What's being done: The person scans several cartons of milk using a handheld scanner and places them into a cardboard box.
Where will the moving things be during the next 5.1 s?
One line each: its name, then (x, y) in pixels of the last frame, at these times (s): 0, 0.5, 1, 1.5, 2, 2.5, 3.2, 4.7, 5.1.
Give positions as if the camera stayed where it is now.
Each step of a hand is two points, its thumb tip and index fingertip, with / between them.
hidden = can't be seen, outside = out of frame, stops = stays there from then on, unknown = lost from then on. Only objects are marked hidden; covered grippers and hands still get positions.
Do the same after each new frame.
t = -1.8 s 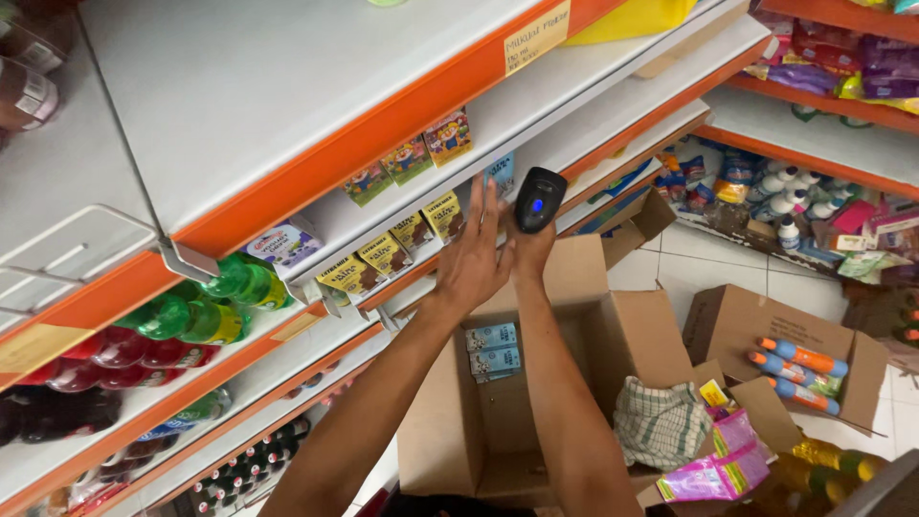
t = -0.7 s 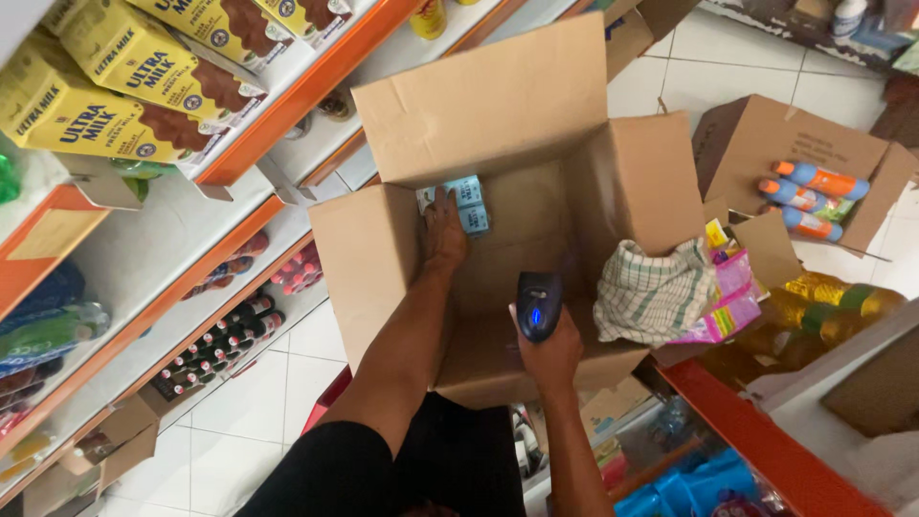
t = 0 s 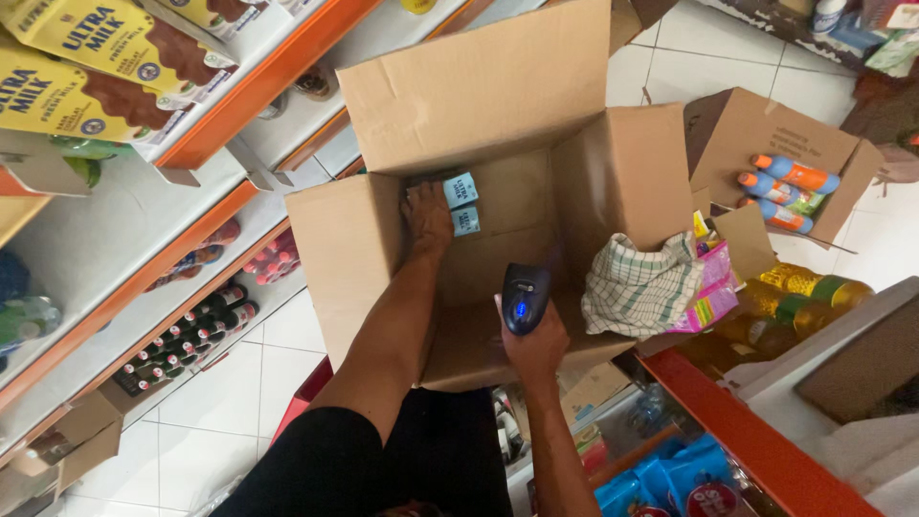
black handheld barcode scanner: (524, 297) (533, 306) (539, 383) (503, 432) (513, 460) (483, 449) (484, 455) outside outside
light blue milk carton: (448, 192) (475, 243) (453, 314) (458, 310) (456, 318) (460, 285) (463, 279) outside outside
left hand: (440, 205)/(436, 180) (463, 246)/(469, 234) (429, 305)/(469, 295) (453, 322)/(460, 283) (451, 340)/(468, 296) (457, 306)/(475, 272) (468, 338)/(476, 278) outside outside
right hand: (499, 299)/(524, 297) (503, 306)/(525, 309) (497, 379)/(509, 363) (465, 440)/(480, 426) (467, 463)/(481, 446) (440, 464)/(454, 451) (438, 472)/(456, 448) outside outside

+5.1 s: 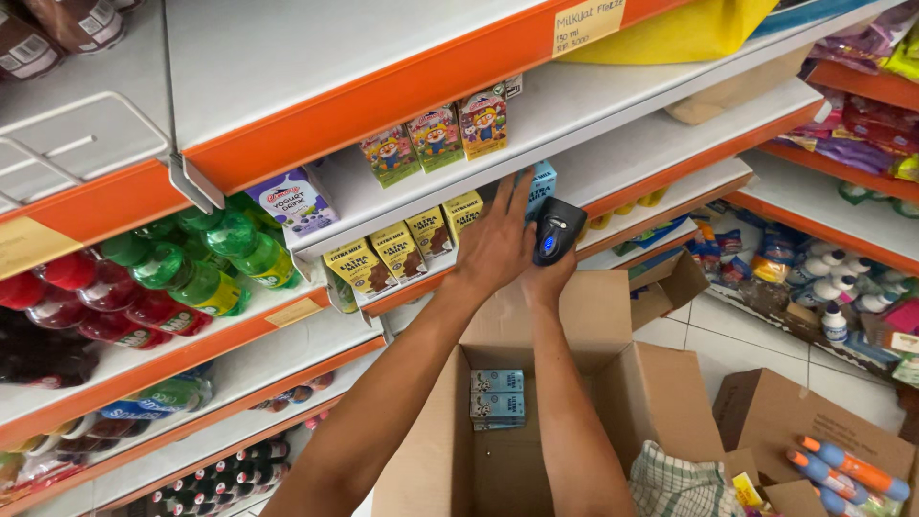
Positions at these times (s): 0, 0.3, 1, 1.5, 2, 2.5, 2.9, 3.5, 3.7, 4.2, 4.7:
black handheld barcode scanner: (557, 231) (557, 226) (614, 380) (584, 444) (549, 428) (550, 426) (577, 438) (596, 510) outside outside outside
light blue milk carton: (538, 188) (531, 184) (516, 189) hidden hidden hidden hidden hidden hidden hidden hidden
light blue milk carton: (497, 405) (497, 405) hidden hidden (487, 389) (487, 388) (523, 394) (537, 469) (533, 494) (550, 513) (529, 466)
left hand: (530, 231)/(526, 169) (534, 237)/(520, 172) (529, 390)/(529, 358) (519, 391)/(527, 352) (490, 424)/(489, 387) (485, 391)/(487, 377) (524, 402)/(509, 377) (524, 446)/(534, 421) (535, 475)/(541, 438) (538, 478)/(554, 458) (535, 448)/(540, 405)
right hand: (528, 227)/(546, 223) (532, 232)/(550, 218) (587, 365)/(586, 336) (568, 428)/(574, 414) (527, 427)/(536, 439) (527, 421)/(532, 432) (558, 429)/(558, 424) (555, 509)/(567, 483) outside/(575, 499) outside outside

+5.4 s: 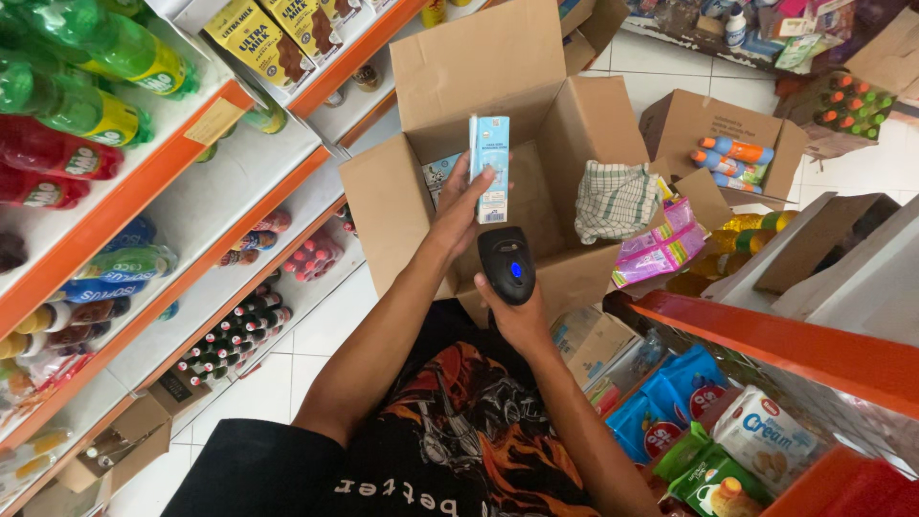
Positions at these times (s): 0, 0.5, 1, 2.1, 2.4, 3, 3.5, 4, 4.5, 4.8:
black handheld barcode scanner: (507, 264) (614, 196) (590, 217) (482, 216) (455, 233) (516, 254) (597, 283) (654, 264) (645, 212) (646, 212)
green and white checked cloth: (617, 200) (605, 188) (541, 203) (449, 202) (419, 224) (480, 233) (538, 289) (567, 268) (600, 220) (599, 214)
light blue milk carton: (490, 169) (500, 199) (494, 206) (412, 225) (371, 215) (427, 204) (519, 231) (513, 208) (522, 228) (529, 227)
left hand: (490, 170)/(492, 150) (502, 200)/(499, 180) (491, 186)/(491, 167) (397, 217)/(407, 206) (340, 202)/(374, 190) (409, 190)/(446, 185) (510, 212)/(539, 224) (510, 193)/(529, 203) (522, 211)/(532, 216) (526, 217)/(531, 215)
right hand: (478, 278)/(485, 276) (609, 216)/(639, 195) (556, 228)/(584, 226) (449, 234)/(477, 220) (423, 251)/(439, 235) (473, 264)/(502, 241) (581, 294)/(575, 270) (614, 266)/(628, 262) (634, 224)/(659, 202) (623, 230)/(649, 208)

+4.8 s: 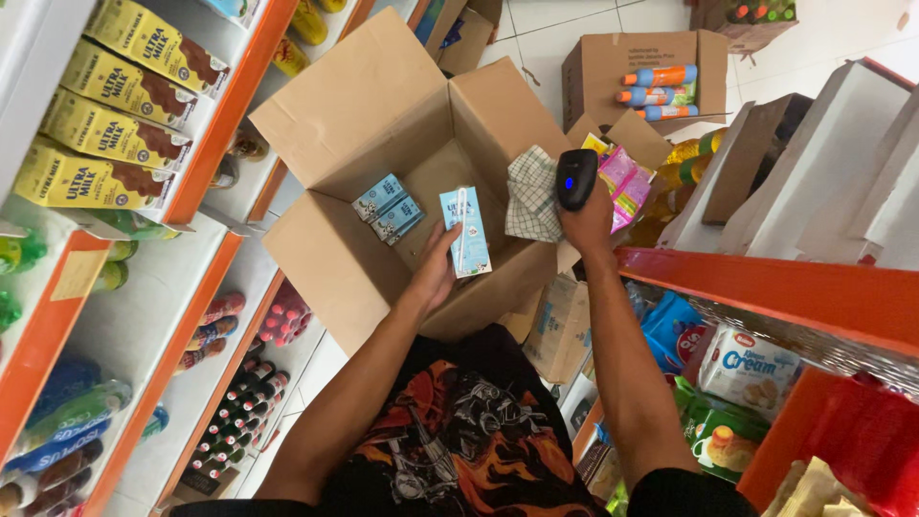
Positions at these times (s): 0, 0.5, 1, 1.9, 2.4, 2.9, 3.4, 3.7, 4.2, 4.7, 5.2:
black handheld barcode scanner: (576, 178) (489, 203) (397, 177) outside outside outside (345, 30) (454, 164) (437, 214) (433, 218) (450, 195)
green and white checked cloth: (533, 194) (553, 196) stops
light blue milk carton: (465, 231) (430, 210) (374, 182) outside outside outside outside stops
light blue milk carton: (379, 197) (379, 197) (379, 197) (379, 197) (379, 197) (379, 197) (379, 197) (379, 197) (377, 208) (377, 200) (417, 226)
left hand: (457, 225)/(465, 217) (425, 212)/(406, 191) (347, 192)/(337, 166) (206, 19)/outside (212, 10)/outside outside (298, 98)/(245, 30) (415, 229)/(401, 214) (397, 224)/(376, 200) (382, 209)/(374, 197) (417, 224)/(401, 222)
right hand: (559, 202)/(578, 173) (464, 223)/(476, 217) (377, 226)/(374, 170) (265, 30)/outside (255, 22)/outside outside (309, 53)/(317, 28) (426, 172)/(432, 157) (426, 226)/(437, 215) (425, 230)/(437, 220) (425, 213)/(436, 208)

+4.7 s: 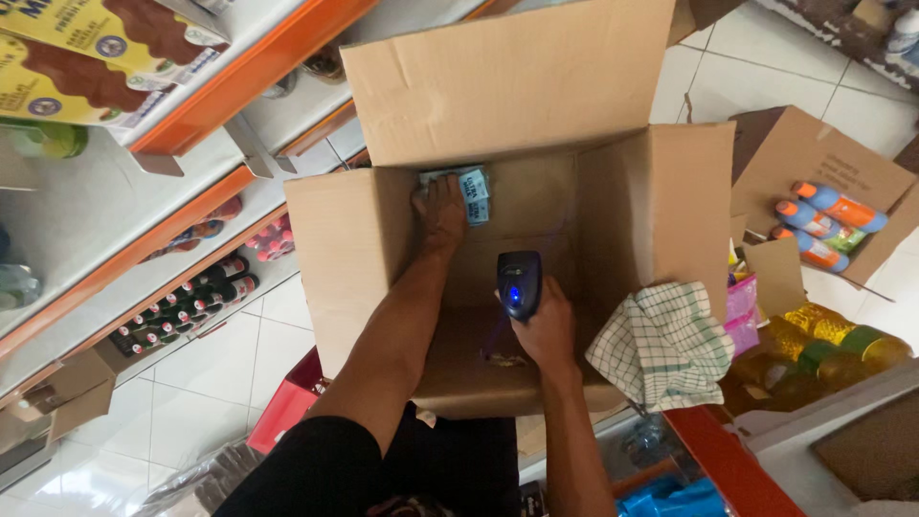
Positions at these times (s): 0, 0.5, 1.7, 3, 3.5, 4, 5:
black handheld barcode scanner: (518, 284) (571, 314) outside outside (484, 499) (508, 380) outside
light blue milk carton: (455, 185) (491, 344) outside (358, 466) (357, 420) (419, 333) outside
left hand: (456, 198)/(454, 180) (502, 302)/(482, 277) (384, 444)/(411, 379) (390, 470)/(398, 360) (368, 427)/(391, 345) (400, 365)/(429, 284) outside
right hand: (501, 294)/(522, 288) (526, 318)/(540, 311) outside/(434, 500) outside (425, 509)/(437, 484) (411, 407)/(459, 356) outside

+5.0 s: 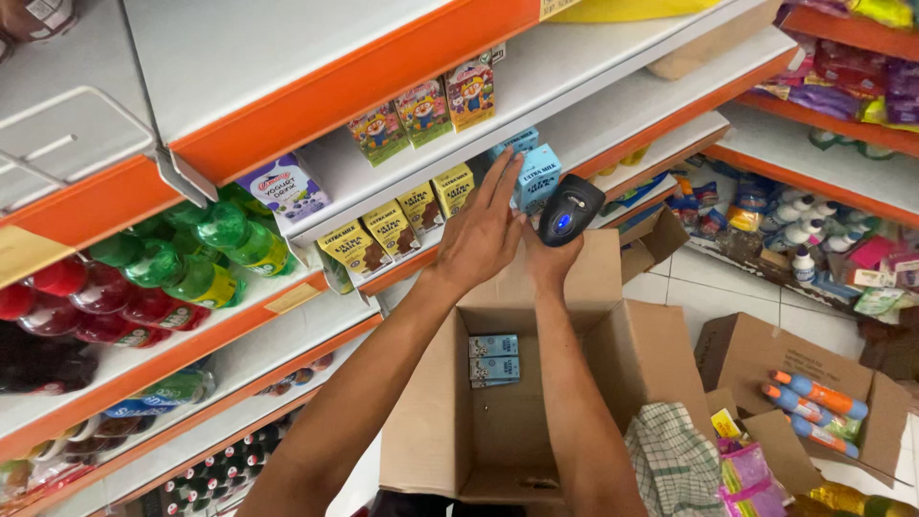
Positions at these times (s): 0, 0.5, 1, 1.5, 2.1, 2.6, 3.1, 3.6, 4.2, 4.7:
black handheld barcode scanner: (569, 210) (563, 190) (561, 178) (569, 226) (545, 380) (522, 392) (531, 378) (557, 408) (514, 474) (536, 490)
light blue milk carton: (536, 180) (529, 154) (523, 145) (517, 170) hidden hidden hidden hidden hidden hidden
light blue milk carton: (494, 369) (494, 369) (494, 369) (494, 369) (494, 369) (500, 293) (513, 282) (455, 373) outside outside
left hand: (519, 218)/(516, 155) (521, 211)/(522, 151) (519, 199)/(515, 148) (528, 271)/(522, 213) (498, 387)/(485, 362) (492, 359)/(485, 342) (502, 361)/(485, 334) (486, 383)/(493, 381) (458, 425)/(475, 399) (474, 435)/(484, 410)
right hand: (520, 215)/(543, 210) (521, 196)/(542, 190) (524, 181)/(540, 178) (535, 224)/(546, 216) (527, 386)/(539, 388) (522, 409)/(530, 395) (518, 385)/(530, 385) (527, 412)/(535, 401) (478, 480)/(494, 457) (506, 497)/(513, 469)

